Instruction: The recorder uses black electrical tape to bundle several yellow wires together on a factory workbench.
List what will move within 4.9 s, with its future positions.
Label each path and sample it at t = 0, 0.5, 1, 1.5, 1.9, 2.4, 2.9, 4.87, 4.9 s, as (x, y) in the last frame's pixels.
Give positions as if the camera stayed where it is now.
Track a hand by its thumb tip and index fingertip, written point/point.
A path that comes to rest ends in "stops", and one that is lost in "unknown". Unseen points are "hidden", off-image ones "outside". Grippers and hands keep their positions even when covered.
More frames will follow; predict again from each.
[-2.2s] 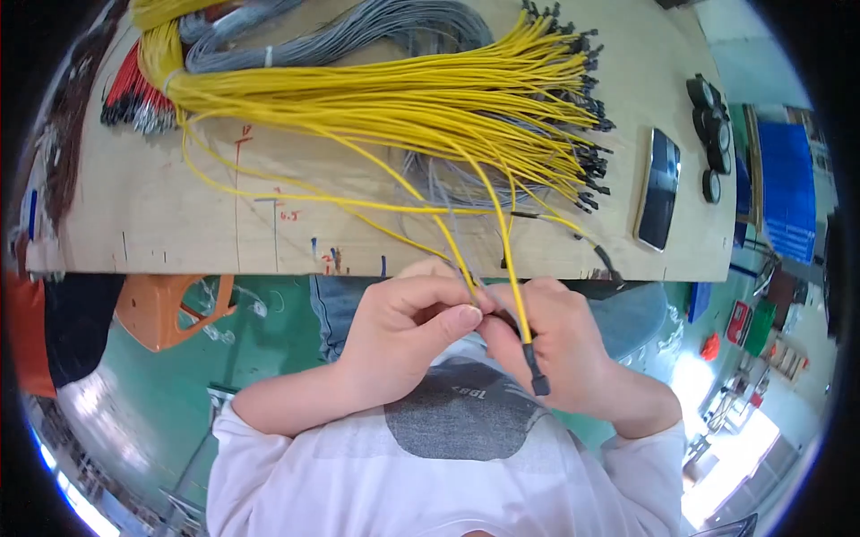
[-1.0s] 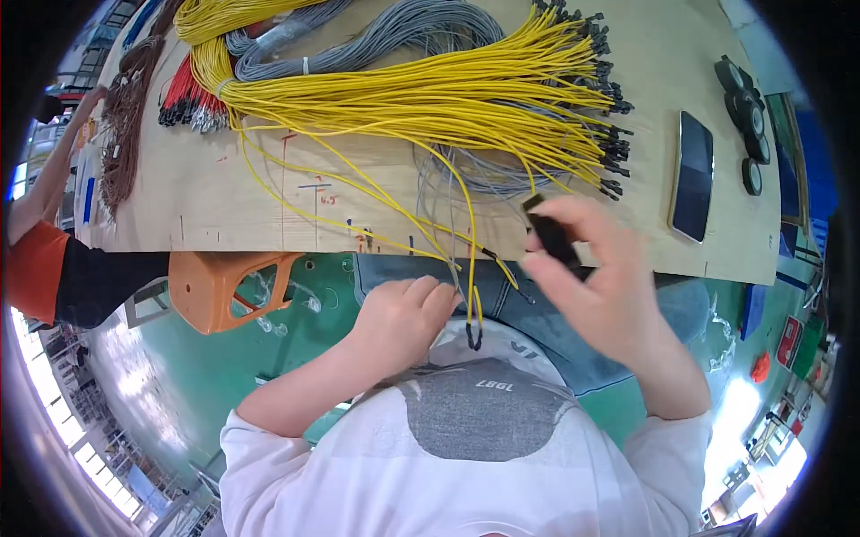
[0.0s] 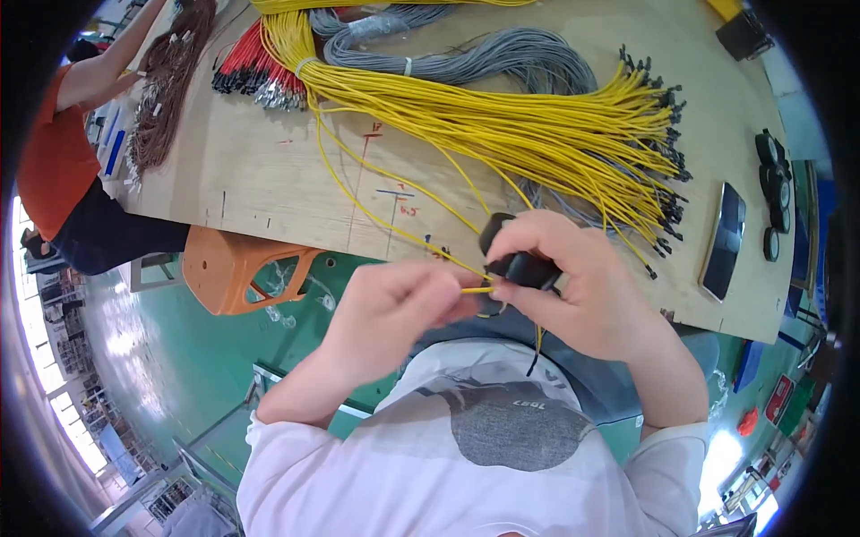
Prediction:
black electrical tape roll: (517, 252) (523, 231) (530, 239) (529, 243) (515, 244) (513, 250) (554, 223) (452, 237) (455, 239)
yellow wire paired with gray wire: (477, 289) (476, 262) (476, 283) (477, 287) (467, 267) (472, 284) (503, 288) (461, 280) (460, 277)
left hand: (462, 292)/(472, 272) (403, 206)/(475, 215) (447, 282)/(465, 232) (457, 298)/(479, 244) (458, 296)/(467, 279) (447, 310)/(443, 298) (488, 299)/(486, 286) (453, 292)/(447, 285) (449, 289)/(443, 282)
right hand: (511, 293)/(502, 256) (524, 268)/(508, 238) (532, 273)/(521, 243) (528, 285)/(511, 259) (514, 291)/(492, 269) (514, 293)/(488, 274) (557, 273)/(553, 240) (517, 287)/(510, 245) (508, 284)/(491, 253)

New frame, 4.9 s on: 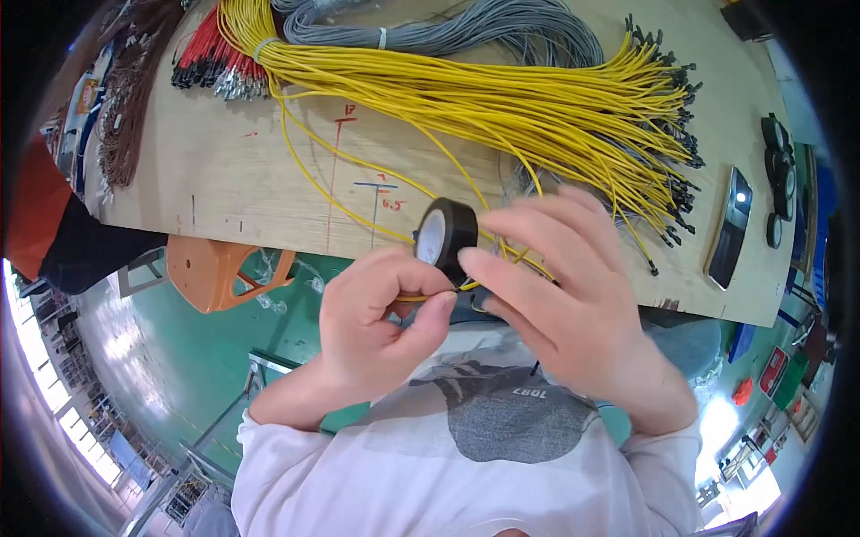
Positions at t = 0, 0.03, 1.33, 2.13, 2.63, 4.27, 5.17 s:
black electrical tape roll: (445, 242) (448, 243) (446, 252) (505, 358) (593, 312) (654, 369) (630, 317)
yellow wire paired with gray wire: (457, 289) (456, 285) (439, 272) (569, 204) (588, 265) (514, 252) (514, 252)
yellow wire paired with gray wire: hidden hidden hidden hidden hidden (480, 228) (602, 266)
left hand: (449, 301)/(442, 295) (445, 298)/(437, 293) (422, 287)/(417, 274) (519, 355)/(542, 305) (556, 300)/(563, 296) (470, 273)/(456, 286) (574, 317)/(612, 279)
right hand: (520, 294)/(513, 252) (510, 291)/(491, 261) (468, 275)/(464, 251) (547, 371)/(517, 287) (563, 331)/(565, 303) (653, 363)/(656, 368) (603, 328)/(631, 312)

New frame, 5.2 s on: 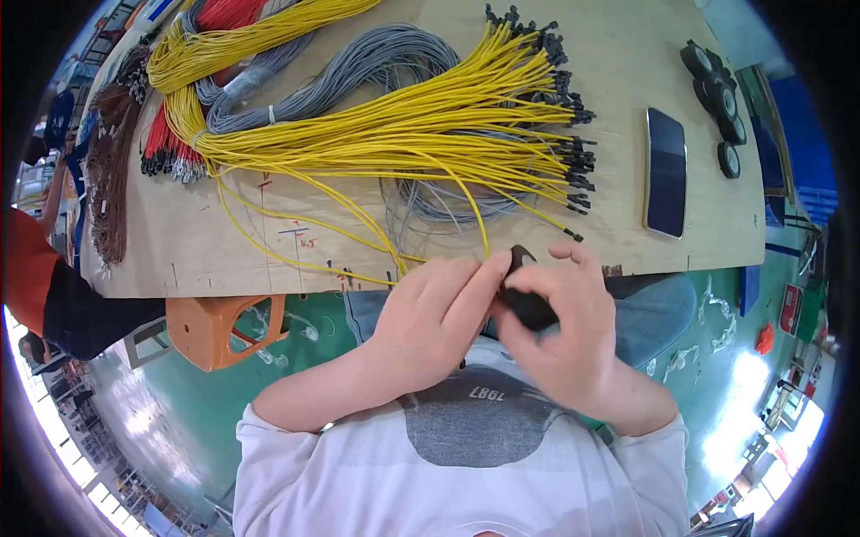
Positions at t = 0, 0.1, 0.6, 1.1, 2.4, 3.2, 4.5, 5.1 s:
black electrical tape roll: (527, 290) (519, 293) (367, 234) (359, 238) (381, 231) (370, 233) (397, 285) (359, 268)
yellow wire paired with gray wire: (485, 248) (480, 279) (351, 282) (348, 275) (355, 281) (365, 277) (373, 295) (336, 284)
left hand: (483, 305)/(496, 257) (458, 302)/(468, 267) (354, 294)/(354, 268) (299, 251)/(358, 238) (311, 274)/(338, 237) (353, 296)/(348, 270) (387, 295)/(386, 291) (357, 276)/(351, 280)
right hand: (505, 308)/(518, 283) (500, 324)/(519, 287) (386, 280)/(364, 262) (384, 281)/(351, 268) (407, 268)/(378, 253) (399, 267)/(366, 257) (403, 279)/(398, 268) (399, 266)/(381, 249)

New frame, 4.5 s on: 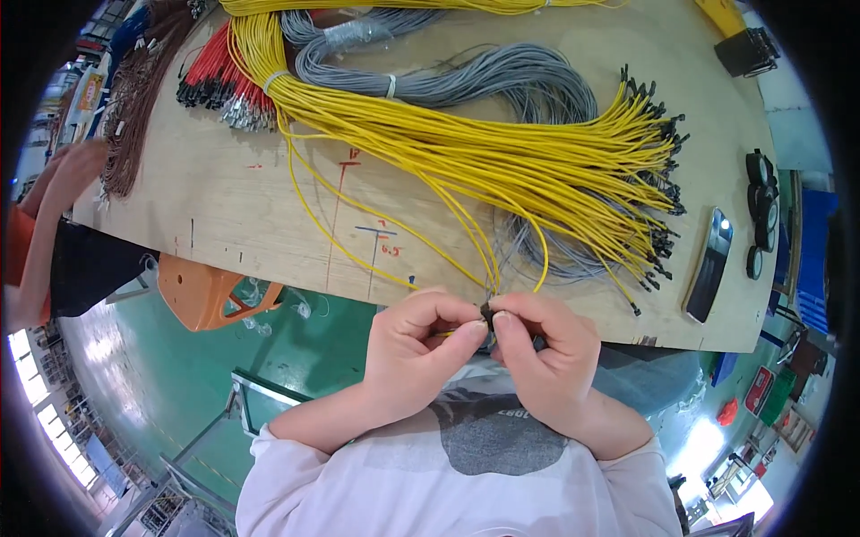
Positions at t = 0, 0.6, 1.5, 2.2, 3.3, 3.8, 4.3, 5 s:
black electrical tape roll: (494, 322) (462, 297) (463, 269) (529, 341) (538, 344) (563, 352) (591, 341) (594, 356)
yellow wire paired with gray wire: (464, 326) (429, 307) (440, 274) (540, 228) (541, 312) (558, 324) (558, 286) (555, 360)
left hand: (478, 329)/(478, 324) (456, 304)/(446, 306) (444, 277)/(443, 267) (504, 321)/(518, 302) (534, 310)/(543, 310) (545, 360)/(545, 353) (575, 311)/(583, 317) (591, 311)/(583, 334)
right hand: (502, 318)/(499, 305) (505, 305)/(496, 285) (482, 273)/(480, 261) (569, 316)/(538, 274) (550, 347)/(536, 347) (571, 351)/(562, 362) (593, 343)/(586, 351) (594, 354)/(583, 360)

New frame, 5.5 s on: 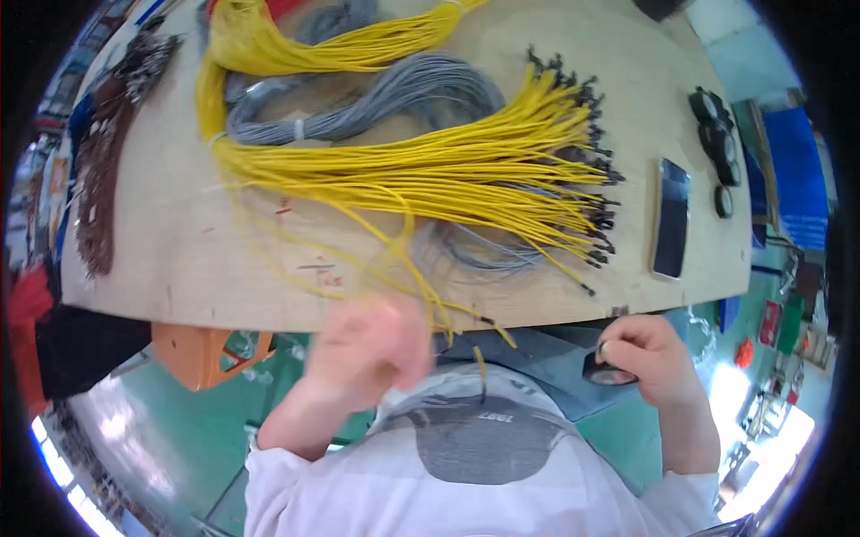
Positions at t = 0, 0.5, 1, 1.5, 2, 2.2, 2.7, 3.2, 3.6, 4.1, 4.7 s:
black electrical tape roll: (610, 367) (361, 298) (366, 302) (369, 290) (389, 263) (477, 280) (622, 287) (613, 276) (577, 314) (566, 348) (549, 313)
yellow wire paired with gray wire: (396, 255) (370, 329) (376, 332) (375, 318) (384, 324) (425, 326) (411, 339) (405, 326) (429, 319) (460, 303) hidden
yellow wire with black connector: (575, 278) (575, 278) (575, 278) (575, 278) (575, 278) (575, 278) (575, 278) (581, 273) (551, 312) (538, 354) (516, 283)
left hand: (393, 305)/(398, 356) (351, 338)/(359, 372) (369, 351)/(357, 345) (366, 338)/(367, 326) (369, 337)/(395, 349) (408, 366)/(429, 367) (417, 369)/(417, 384) (412, 355)/(404, 353) (421, 335)/(437, 322) (495, 311)/(517, 322) (480, 375)/(467, 322)
right hand: (593, 355)/(587, 361) (387, 333)/(364, 328) (383, 328)/(365, 308) (383, 317)/(371, 296) (410, 308)/(399, 283) (452, 313)/(469, 285) (599, 295)/(616, 285) (594, 284)/(604, 279) (567, 328)/(570, 316) (561, 355)/(576, 341) (536, 335)/(540, 319)

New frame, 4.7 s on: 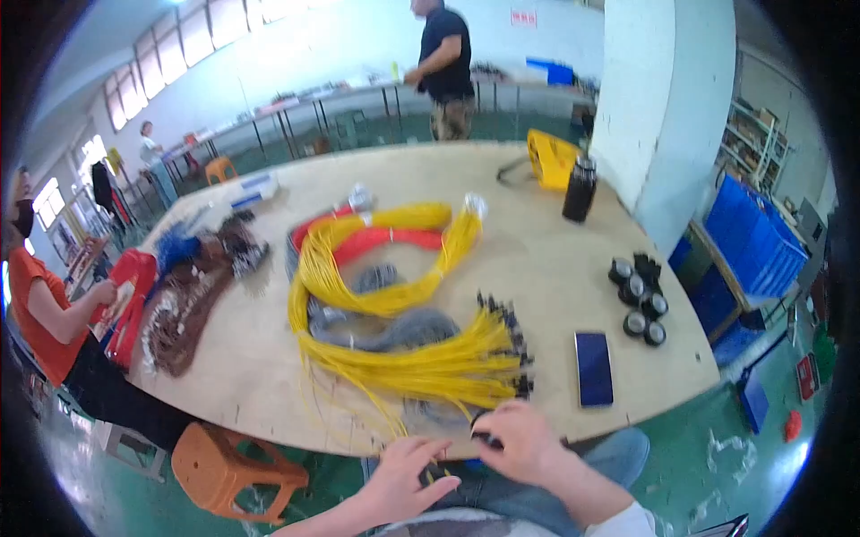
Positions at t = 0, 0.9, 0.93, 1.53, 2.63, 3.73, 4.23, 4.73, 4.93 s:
black electrical tape roll: (486, 430) (464, 425) (463, 425) (448, 422) (456, 418) (442, 428) (462, 459) (455, 456) (433, 451)
yellow wire with black connector: (464, 413) (437, 426) (442, 426) (428, 436) (432, 441) (436, 448) (445, 445) (431, 453) (438, 443)
left hand: (450, 476)/(441, 443) (428, 428)/(442, 420) (427, 428)/(443, 420) (410, 424)/(450, 431) (408, 440)/(414, 424) (423, 466)/(427, 451) (439, 460)/(442, 454) (441, 462)/(442, 453) (424, 454)/(421, 456)
right hand: (481, 444)/(481, 433) (596, 398)/(568, 407) (574, 397)/(550, 396) (450, 451)/(447, 443) (459, 437)/(456, 420) (451, 448)/(440, 437) (457, 460)/(451, 451) (444, 455)/(442, 442) (441, 456)/(439, 437)

